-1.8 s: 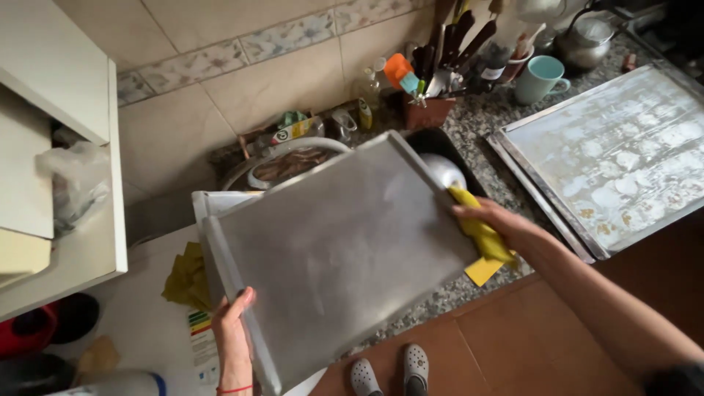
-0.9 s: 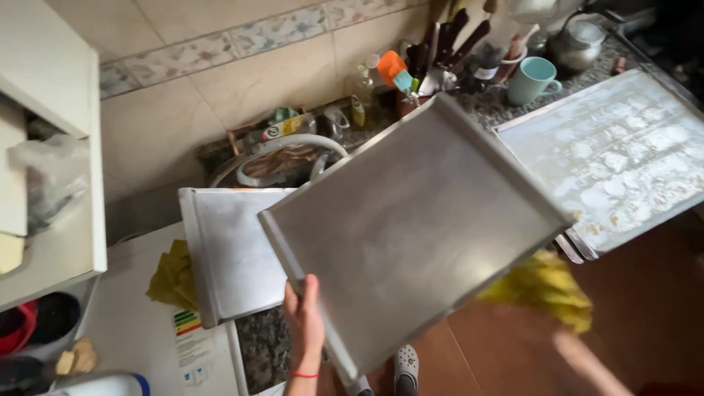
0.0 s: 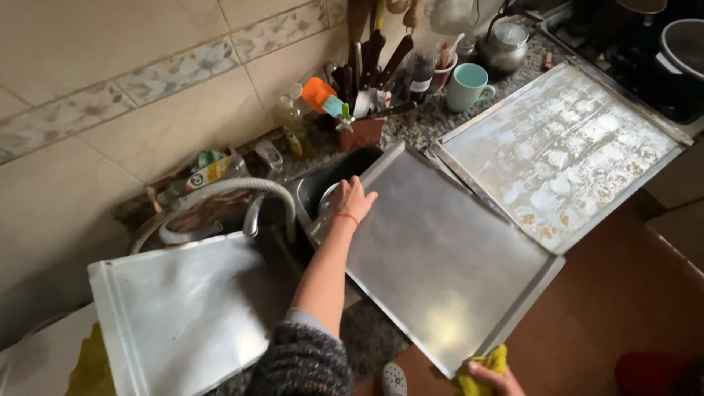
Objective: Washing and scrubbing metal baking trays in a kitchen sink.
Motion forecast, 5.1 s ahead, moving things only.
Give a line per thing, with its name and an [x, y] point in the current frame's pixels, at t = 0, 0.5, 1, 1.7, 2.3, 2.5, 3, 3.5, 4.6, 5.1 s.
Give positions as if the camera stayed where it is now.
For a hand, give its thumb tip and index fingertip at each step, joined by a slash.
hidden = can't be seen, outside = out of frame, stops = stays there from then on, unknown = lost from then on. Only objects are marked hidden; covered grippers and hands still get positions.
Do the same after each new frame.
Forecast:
clean metal baking tray: [438, 255] [428, 220] [435, 190] stops
metal baking tray with crumbs: [196, 319] [196, 319] [196, 319] [220, 306] [199, 307] [197, 311] [211, 308] [212, 314] [211, 307] [219, 306]
yellow cleaning cloth: [484, 372] [433, 331] [446, 357] [363, 307] stops
steel wool scourer: hidden hidden hidden hidden hidden hidden [258, 247] [273, 250] [176, 261] [172, 253]
left hand: [378, 194]/[357, 183] [382, 187]/[371, 162] [237, 315]/[231, 301] [162, 338]/[141, 331] [141, 338]/[115, 327] [141, 345]/[118, 333] [155, 344]/[140, 337] [163, 339]/[137, 336] [162, 336]/[130, 329] [170, 334]/[148, 335]
right hand: [473, 366]/[475, 342] [436, 312]/[432, 305] [441, 363]/[432, 337] [298, 222]/[294, 205] [285, 234]/[282, 233] [300, 248]/[284, 232] [261, 253]/[257, 238] [276, 252]/[273, 243] [173, 274]/[169, 264] [182, 266]/[165, 253]

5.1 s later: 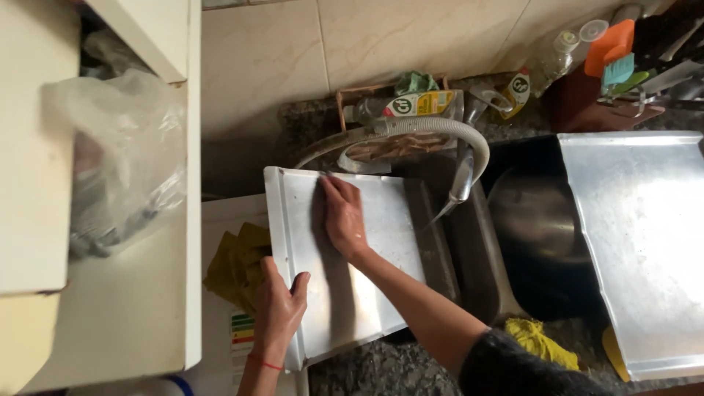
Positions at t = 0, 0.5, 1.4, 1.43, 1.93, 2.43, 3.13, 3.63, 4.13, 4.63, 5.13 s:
steel wool scourer: [329, 181] [380, 290] [420, 225] [421, 230] [417, 260] [423, 263] [414, 289] [352, 313] [384, 288] [386, 269] [362, 285]
left hand: [307, 272]/[285, 261] [284, 267]/[281, 272] [295, 270]/[279, 266] [296, 270]/[279, 265] [295, 268]/[275, 266] [294, 269]/[272, 263] [295, 266]/[275, 263] stops
right hand: [332, 200]/[323, 178] [389, 299]/[370, 282] [421, 235]/[419, 217] [425, 247]/[424, 232] [416, 270]/[418, 265] [427, 273]/[429, 264] [422, 286]/[425, 286] [358, 315]/[358, 310] [389, 288]/[388, 281] [393, 270]/[388, 261] [372, 276]/[370, 272]

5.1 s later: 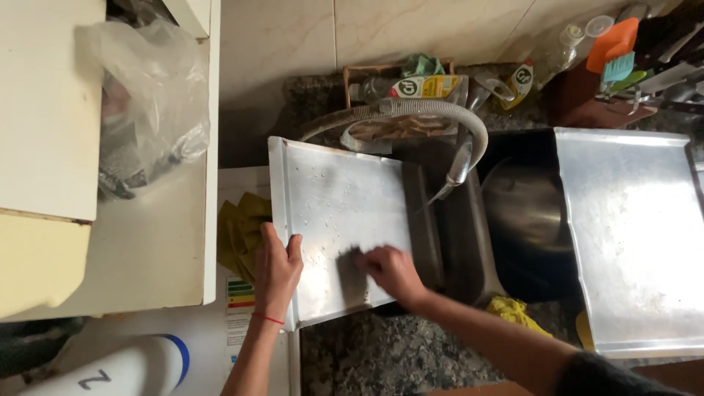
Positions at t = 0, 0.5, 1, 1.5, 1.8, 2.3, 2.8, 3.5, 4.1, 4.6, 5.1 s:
steel wool scourer: [360, 261] [420, 211] [388, 275] [422, 263] [410, 173] [414, 283] [402, 169] [401, 184] [346, 269] [334, 248] [330, 221]
left hand: [298, 232]/[279, 234] [295, 232]/[277, 228] [296, 231]/[279, 227] [294, 232]/[276, 230] [296, 230]/[276, 223] [291, 235]/[273, 235] [290, 235]/[273, 232] [289, 235]/[271, 234] [257, 226]/[275, 228] [287, 234]/[272, 217] [289, 233]/[272, 218]
right hand: [370, 252]/[368, 249] [420, 220]/[423, 210] [404, 282]/[404, 274] [424, 264]/[426, 259] [403, 194]/[406, 178] [415, 284]/[417, 275] [387, 175]/[403, 161] [378, 193]/[396, 175] [372, 285]/[342, 267] [353, 260]/[338, 246] [340, 248]/[331, 222]

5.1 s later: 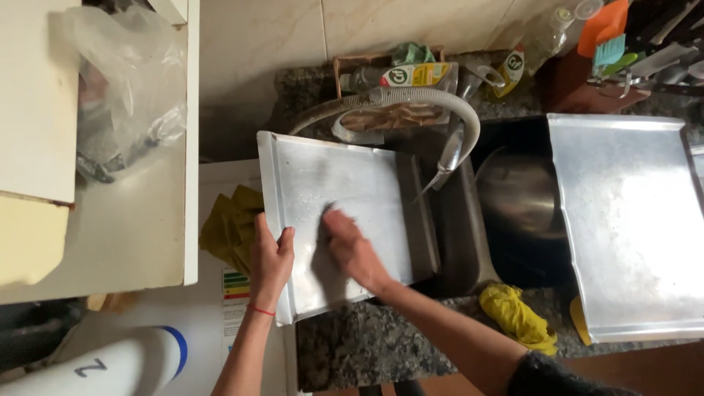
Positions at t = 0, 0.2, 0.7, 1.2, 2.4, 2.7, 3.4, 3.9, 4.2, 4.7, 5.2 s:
metal baking tray with crumbs: [347, 220] [344, 219] [346, 218] [347, 221] [342, 224] [346, 219] [344, 221] [342, 227] [335, 230] [343, 237] [341, 220]
yellow cleaning cloth: [516, 316] [516, 316] [516, 316] [516, 316] [516, 316] [516, 316] [495, 294] [369, 204] [392, 158] [347, 167] [305, 260]
steel wool scourer: [330, 216] [335, 293] [332, 276] [375, 226] [404, 249] [302, 266] [432, 232] stops
left hand: [290, 228]/[273, 215] [290, 228]/[274, 213] [292, 227]/[273, 213] [294, 227]/[276, 214] [289, 227]/[268, 210] [291, 226]/[275, 213] [299, 246]/[297, 229] [294, 247]/[286, 213] [291, 247]/[260, 220] [298, 238]/[273, 216] [268, 226]/[263, 209]
right hand: [341, 243]/[332, 217] [354, 289]/[331, 284] [344, 278]/[337, 276] [375, 231]/[370, 224] [409, 267]/[410, 241] [319, 282]/[308, 268] [494, 319]/[493, 283] [374, 223]/[370, 199] [386, 175]/[395, 154] [334, 177]/[343, 157] [326, 300]/[306, 264]

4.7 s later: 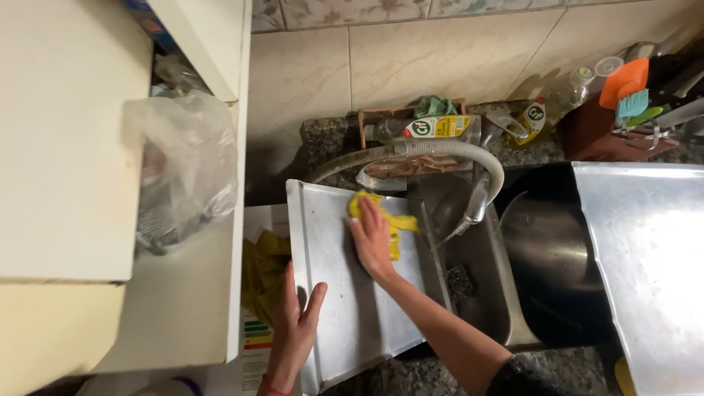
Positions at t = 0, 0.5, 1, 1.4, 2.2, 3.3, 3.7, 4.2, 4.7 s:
metal baking tray with crumbs: [365, 280] [363, 267] [360, 275] [361, 271] [364, 264] stops
yellow cleaning cloth: [377, 220] [347, 337] [390, 225] [397, 321] [435, 218] [464, 232] [456, 231] [476, 258] [479, 288]
left hand: [322, 285]/[296, 260] [293, 274]/[286, 253] [297, 276]/[286, 251] [305, 270]/[285, 254] [421, 232]/[449, 241] [467, 234]/[474, 237] [467, 237]/[463, 240] [462, 268]/[448, 253] [473, 279]/[434, 257]
right hand: [355, 218]/[364, 197] [351, 352]/[329, 311] [370, 229]/[377, 204] [394, 341]/[378, 305] [440, 210]/[447, 202] [452, 210]/[430, 200] [433, 206]/[424, 207] [470, 212]/[472, 224] [490, 209]/[493, 177]

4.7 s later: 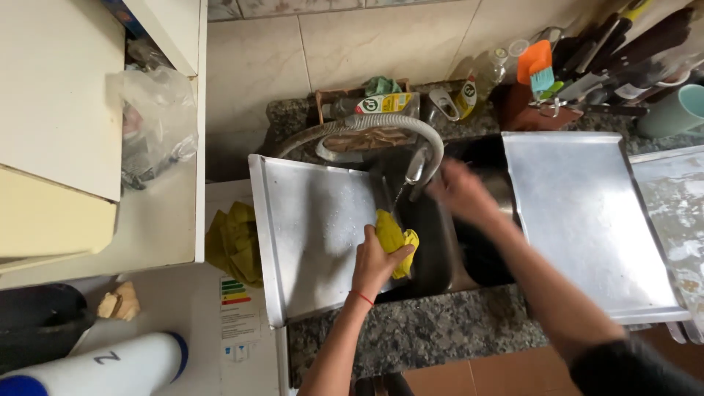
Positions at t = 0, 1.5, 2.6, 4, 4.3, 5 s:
metal baking tray with crumbs: [321, 236] [321, 236] [329, 262] hidden hidden [304, 337]
yellow cleaning cloth: [396, 242] [369, 263] [304, 217] [359, 233] [403, 271] [444, 267]
left hand: [414, 247]/[384, 233] [312, 248]/[306, 229] [310, 305]/[289, 246] unknown
right hand: [431, 190]/[432, 162] [400, 264]/[394, 241] [293, 200]/[289, 160] [345, 196]/[350, 157] [404, 247]/[405, 237] [458, 248]/[448, 231]

